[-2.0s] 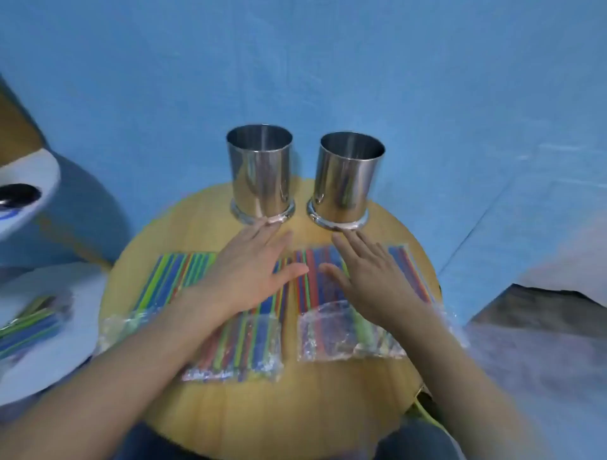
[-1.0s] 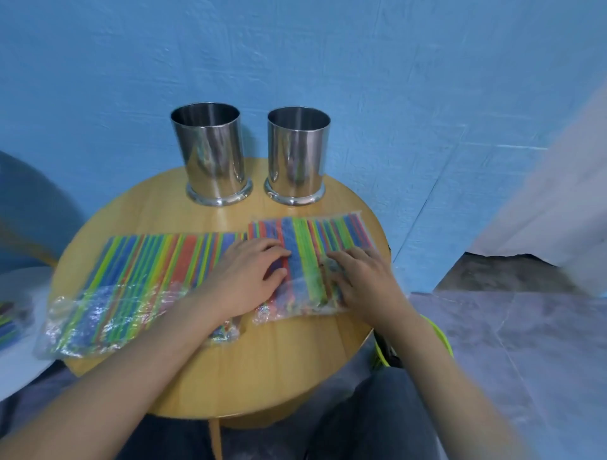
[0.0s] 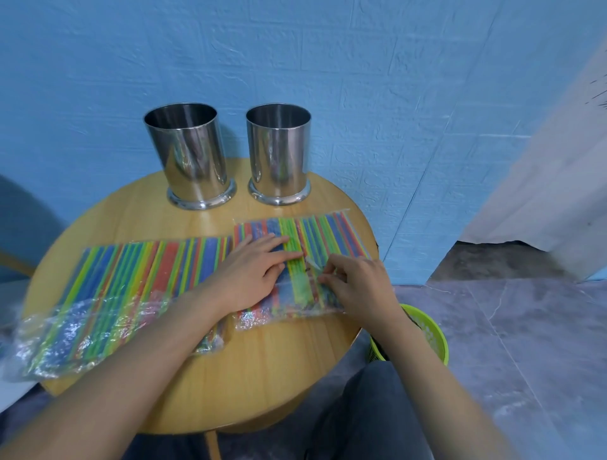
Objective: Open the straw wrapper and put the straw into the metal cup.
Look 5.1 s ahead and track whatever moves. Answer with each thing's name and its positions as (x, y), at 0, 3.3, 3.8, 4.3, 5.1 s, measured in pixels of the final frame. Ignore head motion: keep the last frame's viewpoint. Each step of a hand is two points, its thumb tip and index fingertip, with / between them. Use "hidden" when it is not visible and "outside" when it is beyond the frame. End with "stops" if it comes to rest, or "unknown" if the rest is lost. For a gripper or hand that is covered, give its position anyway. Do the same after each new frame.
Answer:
bunch of colorful straws: (302, 263) hidden hidden (294, 230) (290, 237)
clear plastic straw bag: (302, 273) hidden hidden (303, 245) (305, 234)

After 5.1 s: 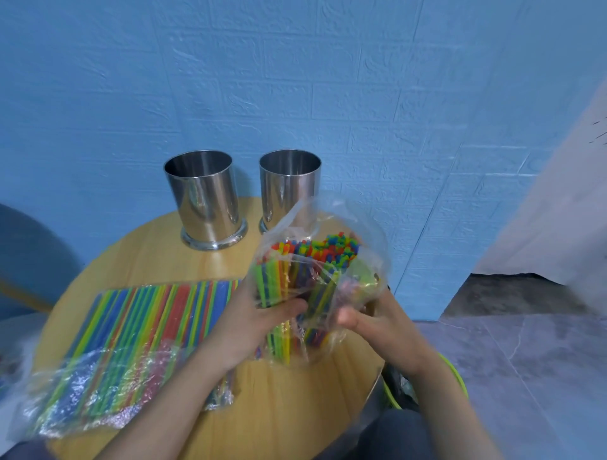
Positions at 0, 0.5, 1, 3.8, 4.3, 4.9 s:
bunch of colorful straws: (303, 289) (313, 294) (312, 294) (301, 180) (294, 186) (294, 195)
clear plastic straw bag: (318, 285) (307, 314) (302, 313) (307, 152) (288, 164) (292, 178)
left hand: (305, 305)/(301, 278) (308, 321)/(306, 270) (290, 303)/(274, 259) (289, 126)/(294, 157) (286, 106)/(283, 151) (285, 114)/(286, 160)
right hand: (325, 315)/(325, 269) (311, 318)/(306, 294) (309, 323)/(305, 291) (301, 117)/(295, 147) (297, 135)/(300, 163) (307, 153)/(308, 169)

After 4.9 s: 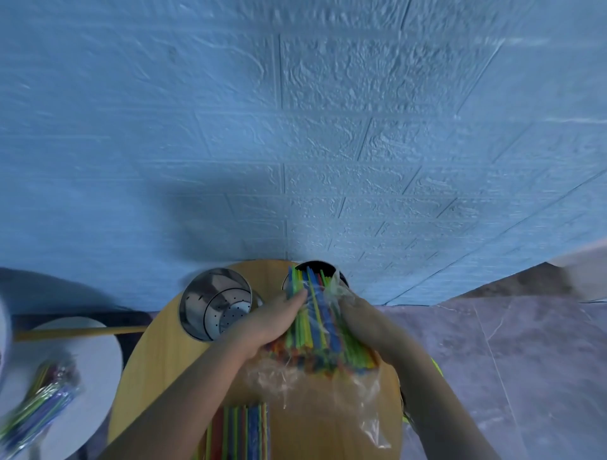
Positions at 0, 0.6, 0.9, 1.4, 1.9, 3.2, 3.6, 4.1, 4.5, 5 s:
bunch of colorful straws: (318, 322) (322, 319) (326, 315) (325, 311) (313, 309) stops
clear plastic straw bag: (322, 365) (319, 357) (322, 363) (323, 365) (327, 377) (315, 438) (333, 419) stops
pair of blue and green straws: hidden (288, 261) (287, 264) (270, 306) (270, 306) (270, 306) (270, 306) (270, 306) (265, 297) (264, 297)
left hand: (315, 282)/(311, 298) (304, 287)/(306, 294) (301, 292)/(302, 310) (304, 287)/(286, 322) (297, 314)/(291, 317) (276, 414)/(272, 416) (275, 373)/(258, 353) (246, 350)/(240, 325) (270, 324)/(268, 297) (266, 331)/(265, 324)
right hand: (335, 291)/(333, 281) (339, 290)/(328, 299) (340, 282)/(330, 296) (352, 285)/(331, 307) (362, 300)/(344, 311) (355, 370)/(369, 336) (346, 325)/(342, 306) (336, 355)/(339, 350) (334, 337)/(351, 309) (331, 330)/(339, 313)

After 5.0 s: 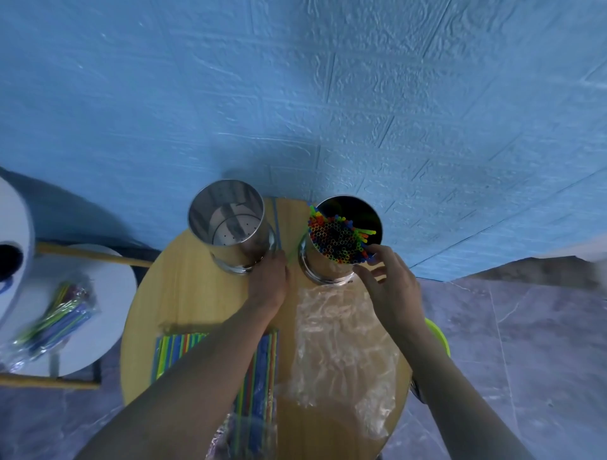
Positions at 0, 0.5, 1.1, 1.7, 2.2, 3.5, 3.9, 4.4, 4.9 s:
clear plastic straw bag: (343, 356) (343, 356) (343, 356) (343, 356) (343, 356) (343, 356) (352, 357) (352, 342) (360, 352)
bunch of colorful straws: (223, 384) (223, 384) (223, 384) (223, 384) (223, 384) (223, 384) (223, 384) (223, 384) (217, 401)
clear plastic straw bag: (228, 394) (228, 394) (228, 394) (228, 394) (228, 394) (228, 394) (228, 394) (228, 394) (214, 424)
pair of blue and green straws: (285, 232) (296, 244) (281, 258) (332, 272) (440, 190) hidden hidden hidden hidden
left hand: (283, 267)/(282, 261) (279, 267)/(274, 267) (268, 287)/(264, 293) (305, 326)/(303, 326) (329, 276)/(313, 236) (316, 299)/(309, 269) (316, 368)/(314, 338) (325, 357)/(316, 324) (243, 415)/(242, 387)
right hand: (355, 266)/(366, 250) (359, 266)/(366, 251) (359, 269)/(363, 249) (323, 260)/(321, 274) (442, 181)/(437, 187) (383, 244)/(383, 238) (334, 360)/(343, 323) (332, 363)/(335, 339) (291, 406)/(290, 381)

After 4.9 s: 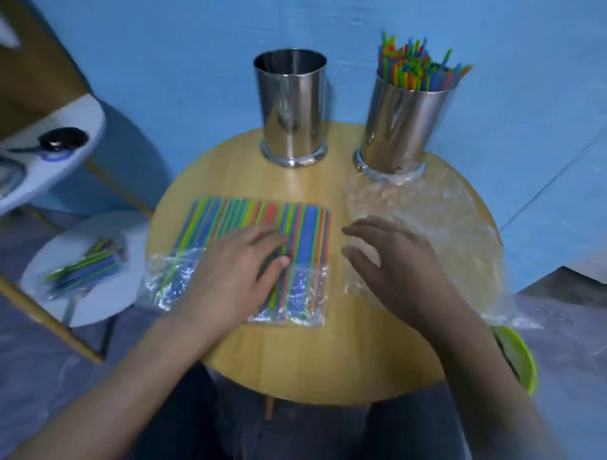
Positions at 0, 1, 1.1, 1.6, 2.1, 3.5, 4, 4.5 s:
bunch of colorful straws: (251, 251) (240, 275) (240, 274) (235, 273) (239, 271) (280, 234) (270, 227) (261, 225)
clear plastic straw bag: (247, 263) (238, 285) (238, 284) (234, 288) (238, 291) (272, 219) (277, 221) (265, 251)
left hand: (284, 257)/(283, 240) (228, 267)/(271, 250) (229, 265)/(270, 248) (149, 254)/(190, 236) (169, 297)/(209, 231) (246, 221)/(265, 252) (250, 266)/(263, 262) (270, 279)/(263, 237)
right hand: (347, 248)/(345, 229) (274, 280)/(279, 283) (275, 279)/(278, 284) (305, 275)/(302, 276) (296, 291)/(277, 255) (247, 272)/(251, 246) (249, 276)/(248, 245) (251, 301)/(268, 236)

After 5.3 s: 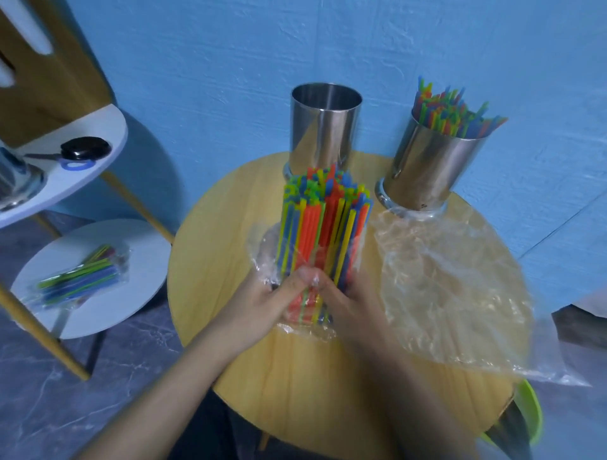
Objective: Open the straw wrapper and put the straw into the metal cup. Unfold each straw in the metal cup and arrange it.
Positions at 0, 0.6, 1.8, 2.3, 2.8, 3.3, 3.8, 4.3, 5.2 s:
bunch of colorful straws: (321, 242) (326, 158) (327, 110) (326, 121) (326, 104) (330, 92) stops
clear plastic straw bag: (311, 275) (323, 165) (327, 87) (327, 103) (328, 81) (332, 80) (342, 51) (347, 64) (441, 195)
left hand: (314, 270)/(297, 226) (327, 141)/(322, 129) (330, 44)/(324, 90) (324, 69)/(308, 118) (319, 41)/(311, 59) (336, 21)/(322, 81) (332, 20)/(322, 29) (341, 6)/(323, 20) (458, 155)/(432, 123)
right hand: (307, 270)/(301, 247) (335, 146)/(350, 134) (347, 55)/(344, 79) (344, 54)/(347, 57) (342, 48)/(338, 95) (351, 20)/(343, 77) outside/(364, 55) (379, 30)/(376, 54) (460, 169)/(460, 180)

